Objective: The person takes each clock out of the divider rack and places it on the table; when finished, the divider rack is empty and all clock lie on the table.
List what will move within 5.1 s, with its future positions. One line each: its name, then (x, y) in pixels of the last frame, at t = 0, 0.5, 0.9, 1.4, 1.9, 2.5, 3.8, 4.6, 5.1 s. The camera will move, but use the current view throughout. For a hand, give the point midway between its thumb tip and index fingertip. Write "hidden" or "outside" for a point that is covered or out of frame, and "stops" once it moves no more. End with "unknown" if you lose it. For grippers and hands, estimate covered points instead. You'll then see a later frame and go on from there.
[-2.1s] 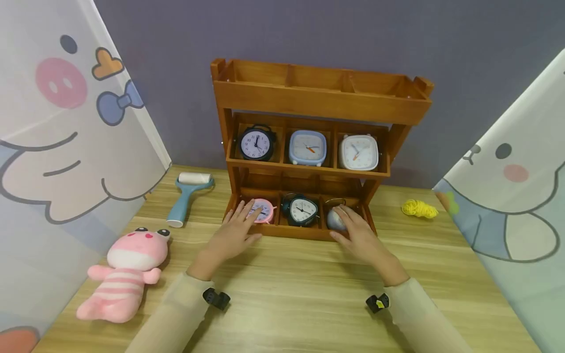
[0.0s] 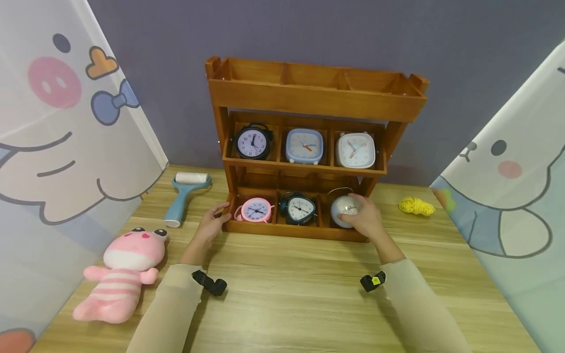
gray round alarm clock: (344, 211) (366, 217) (389, 221) (389, 218) (386, 214) stops
right hand: (347, 207) (369, 211) (393, 214) (394, 211) (390, 207) (388, 206) (323, 206) (296, 211) (294, 212)

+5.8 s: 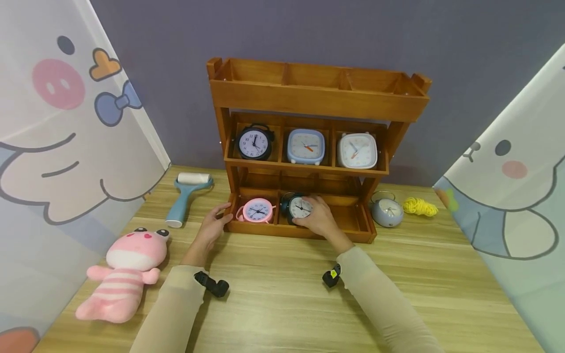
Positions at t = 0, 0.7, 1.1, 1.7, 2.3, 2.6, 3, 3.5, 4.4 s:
dark green alarm clock: (299, 209) (306, 206) (332, 208) (380, 219) (409, 235) (405, 242) stops
right hand: (297, 211) (304, 206) (332, 210) (382, 218) (415, 236) (411, 243) (404, 244) (404, 245) (342, 215)

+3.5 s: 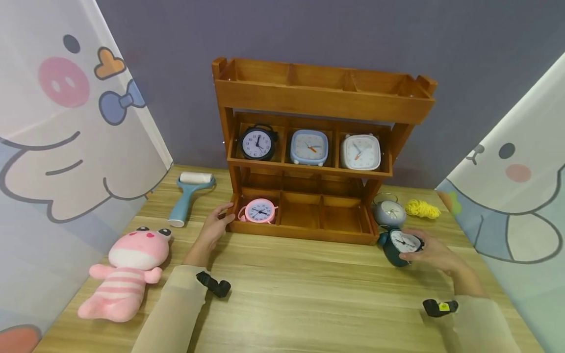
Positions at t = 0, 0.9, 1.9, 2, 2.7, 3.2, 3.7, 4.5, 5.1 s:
right hand: (406, 247) (345, 216) (261, 207) (259, 208) (255, 212) stops

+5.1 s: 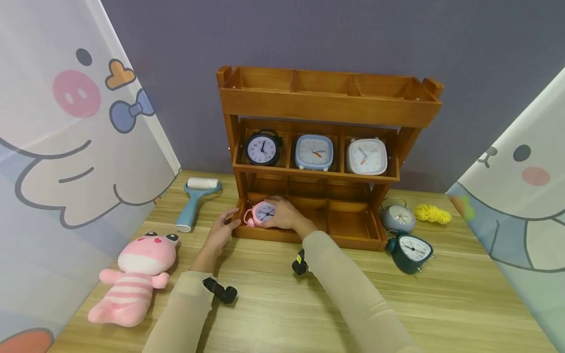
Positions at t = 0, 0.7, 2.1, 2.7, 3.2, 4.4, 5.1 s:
pink alarm clock: (263, 213) (267, 209) (371, 260) (377, 266) stops
right hand: (259, 215) (263, 208) (372, 264) (379, 270) (379, 270) (373, 196) (368, 160)

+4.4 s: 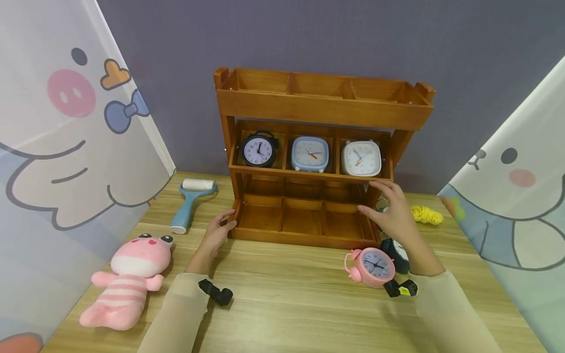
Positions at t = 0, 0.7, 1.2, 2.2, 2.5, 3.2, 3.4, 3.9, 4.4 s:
white square clock: (362, 159) (360, 158) (358, 157) (361, 154) (363, 154) (370, 160) (371, 167) (358, 215) (338, 250)
right hand: (368, 197) (363, 161) (361, 155) (364, 152) (366, 150) (376, 156) (376, 164) (360, 213) (336, 254)

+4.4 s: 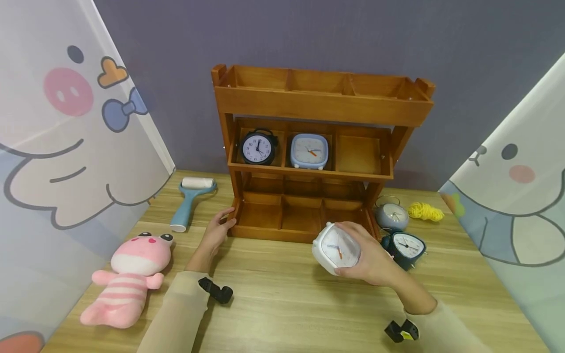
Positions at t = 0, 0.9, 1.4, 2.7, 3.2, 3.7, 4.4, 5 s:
white square clock: (337, 248) (326, 264) (329, 263) stops
right hand: (336, 251) (324, 268) (328, 264) (316, 168) (305, 151) (304, 146) (304, 145) (304, 142)

